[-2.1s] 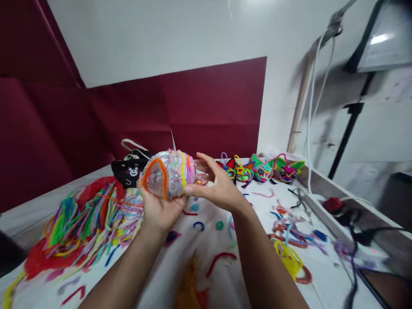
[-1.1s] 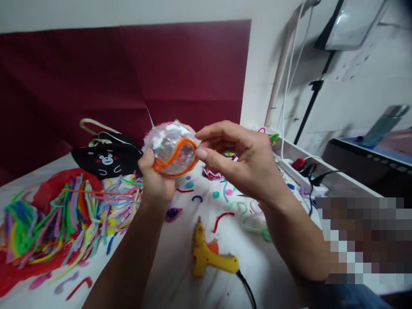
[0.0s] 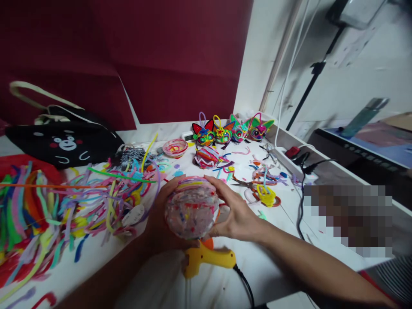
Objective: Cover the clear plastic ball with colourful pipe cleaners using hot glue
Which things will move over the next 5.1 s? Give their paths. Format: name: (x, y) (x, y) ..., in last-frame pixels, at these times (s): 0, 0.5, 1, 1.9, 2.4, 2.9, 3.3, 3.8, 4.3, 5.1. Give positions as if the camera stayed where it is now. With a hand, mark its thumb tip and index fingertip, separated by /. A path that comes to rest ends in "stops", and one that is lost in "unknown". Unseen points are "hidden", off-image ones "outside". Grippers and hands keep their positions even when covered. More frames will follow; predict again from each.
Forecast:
clear plastic ball half with multicoloured stripes: (191, 206) (178, 190) (166, 180) (168, 183) (160, 178) (164, 180) (168, 183) (184, 198) (193, 204) (199, 205)
clear plastic ball half with orange trim: (192, 237) (177, 214) (180, 196) (166, 204) (162, 198) (166, 200) (172, 205) (178, 225) (188, 233) (192, 234)
yellow hot glue gun: (203, 257) (203, 257) (197, 251) (197, 235) (194, 245) stops
mint green pipe cleaner: (251, 217) (251, 217) (251, 217) (251, 217) (251, 217) (239, 207) (246, 206) (232, 185) (248, 207) (248, 207)
left hand: (201, 244)/(176, 183) (188, 212)/(163, 171) (177, 194)/(154, 167) (183, 198)/(149, 170) (177, 191)/(139, 165) (182, 195)/(143, 166) (185, 199)/(147, 169) (196, 219)/(166, 181) (200, 226)/(183, 193) (203, 231)/(187, 195)
right hand: (199, 243)/(201, 175) (214, 196)/(212, 190) (209, 277)/(211, 252) (221, 240)/(209, 230) (220, 206)/(218, 207) (235, 180)/(232, 183) (241, 191)/(234, 190) (228, 189)/(225, 184) (203, 238)/(202, 181) (201, 239)/(206, 182)

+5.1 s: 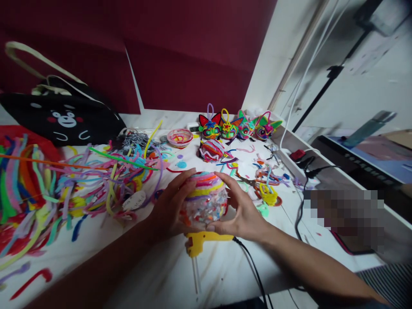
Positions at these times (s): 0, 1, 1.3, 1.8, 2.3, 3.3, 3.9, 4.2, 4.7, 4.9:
clear plastic ball half with multicoloured stripes: (205, 196) (207, 198) (209, 196) (207, 190) (203, 187) (192, 192) stops
clear plastic ball half with orange trim: (196, 223) (194, 220) (197, 217) (206, 214) (210, 208) (206, 189) (195, 178) stops
left hand: (206, 222)/(195, 184) (208, 224)/(198, 180) (212, 237)/(203, 177) (195, 215)/(200, 172) (187, 202)/(201, 175) (182, 181)/(200, 169) (175, 172)/(197, 169) stops
right hand: (205, 229)/(213, 174) (204, 233)/(212, 173) (209, 223)/(213, 173) (221, 210)/(215, 177) (226, 193)/(216, 184) (219, 151)/(215, 170) (199, 186)/(203, 160) (197, 188)/(203, 160) (198, 188)/(203, 163) (197, 189)/(203, 164)

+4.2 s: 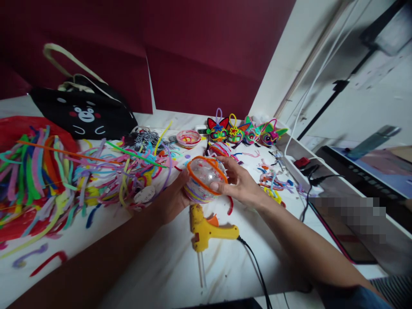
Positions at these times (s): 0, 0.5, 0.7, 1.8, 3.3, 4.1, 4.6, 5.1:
clear plastic ball half with multicoloured stripes: (200, 188) (200, 189) (199, 188) (196, 178) (186, 169) (184, 166) (192, 172) (189, 170)
clear plastic ball half with orange trim: (207, 175) (208, 175) (209, 175) (224, 162) (220, 189) stops
yellow hot glue gun: (207, 231) (207, 231) (207, 231) (207, 231) (203, 229) (221, 233) (209, 225) (211, 229)
left hand: (188, 169)/(208, 168) (188, 169)/(207, 167) (187, 169)/(206, 167) (182, 165)/(197, 163) (173, 163)/(182, 150) (179, 165)/(178, 151) (185, 168)/(186, 154) (182, 167)/(182, 152)
right hand: (208, 184)/(213, 160) (209, 185)/(212, 163) (209, 185)/(213, 163) (225, 170)/(229, 156) (214, 241)/(207, 219) (234, 241)/(222, 224) (211, 241)/(205, 214) (216, 243)/(205, 216)

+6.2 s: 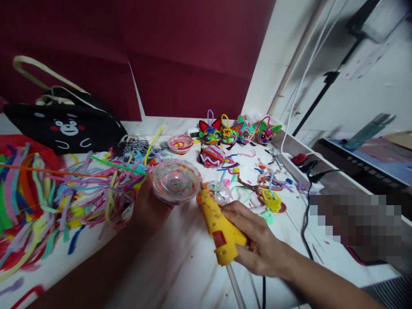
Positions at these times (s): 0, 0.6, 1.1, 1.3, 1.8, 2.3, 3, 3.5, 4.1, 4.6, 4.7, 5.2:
yellow hot glue gun: (221, 229) (223, 228) (224, 234) (224, 238) (224, 238) (224, 234) (225, 239) (227, 237) (228, 235) (230, 227) (229, 231) (229, 235)
left hand: (150, 171)/(172, 164) (155, 168)/(178, 163) (159, 189)/(175, 166) (157, 184)/(174, 168) (154, 176)/(175, 163) (159, 184)/(178, 164) (155, 181)/(176, 164) (160, 194)/(178, 162) (154, 187)/(176, 160) (150, 186)/(178, 161) (150, 184)/(177, 162) (155, 177)/(177, 164)
right hand: (223, 248)/(210, 223) (224, 247)/(214, 225) (224, 257)/(213, 229) (225, 259)/(213, 228) (225, 260)/(214, 227) (225, 254)/(216, 223) (226, 258)/(215, 227) (227, 256)/(216, 226) (227, 253)/(218, 226) (228, 251)/(220, 225) (228, 251)/(219, 227) (229, 258)/(219, 228)

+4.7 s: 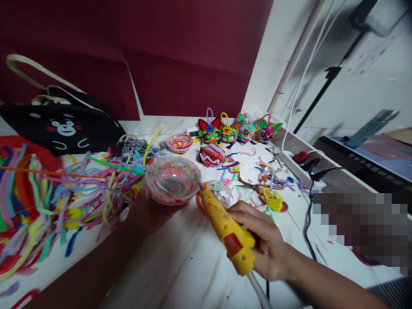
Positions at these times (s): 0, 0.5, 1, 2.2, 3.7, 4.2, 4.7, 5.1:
yellow hot glue gun: (229, 233) (229, 237) (229, 237) (231, 239) (233, 229) (236, 225) (237, 229) (239, 224)
left hand: (147, 185)/(175, 161) (152, 177)/(175, 163) (148, 196)/(172, 169) (142, 187)/(173, 170) unknown
right hand: (228, 254)/(219, 228) (228, 261)/(219, 229) (229, 261)/(219, 231) (229, 260)/(220, 228) (231, 259)/(223, 226) (229, 251)/(225, 226) (232, 252)/(227, 228) (234, 250)/(229, 227)

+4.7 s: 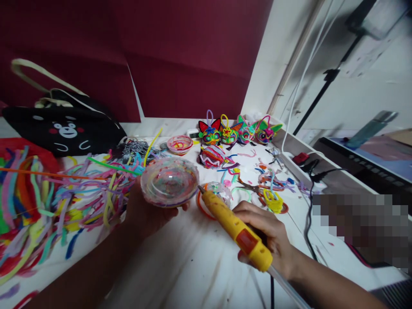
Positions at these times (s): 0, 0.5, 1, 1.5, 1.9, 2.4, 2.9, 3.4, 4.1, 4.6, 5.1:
clear plastic ball half with multicoloured stripes: (170, 182) (170, 184) (173, 188) (168, 188) (164, 173) (170, 175) (176, 179) (179, 183) (180, 185) (179, 186) (183, 188)
clear plastic ball half with orange trim: (218, 195) (218, 195) (218, 195) (218, 195) (218, 195) (209, 201) (212, 185) (198, 182) (197, 185) (197, 186) (197, 189)
yellow hot glue gun: (238, 230) (239, 225) (240, 222) (237, 213) (202, 258) (200, 263) stops
left hand: (144, 176)/(182, 174) (141, 176)/(183, 180) (141, 177)/(187, 189) (144, 177)/(180, 182) (144, 166)/(171, 165) (154, 179)/(175, 170) (172, 185)/(172, 162) (188, 197)/(178, 164) (192, 205)/(181, 165) (191, 207)/(181, 165) (174, 187)/(181, 167)
right hand: (233, 254)/(227, 230) (234, 251)/(229, 228) (235, 245)/(229, 227) (232, 237)/(232, 219) (205, 279)/(202, 252) (215, 219)/(207, 187) (214, 205)/(215, 160) (198, 207)/(199, 156) (198, 209)/(197, 161) (196, 214)/(195, 161) (196, 218)/(195, 165)

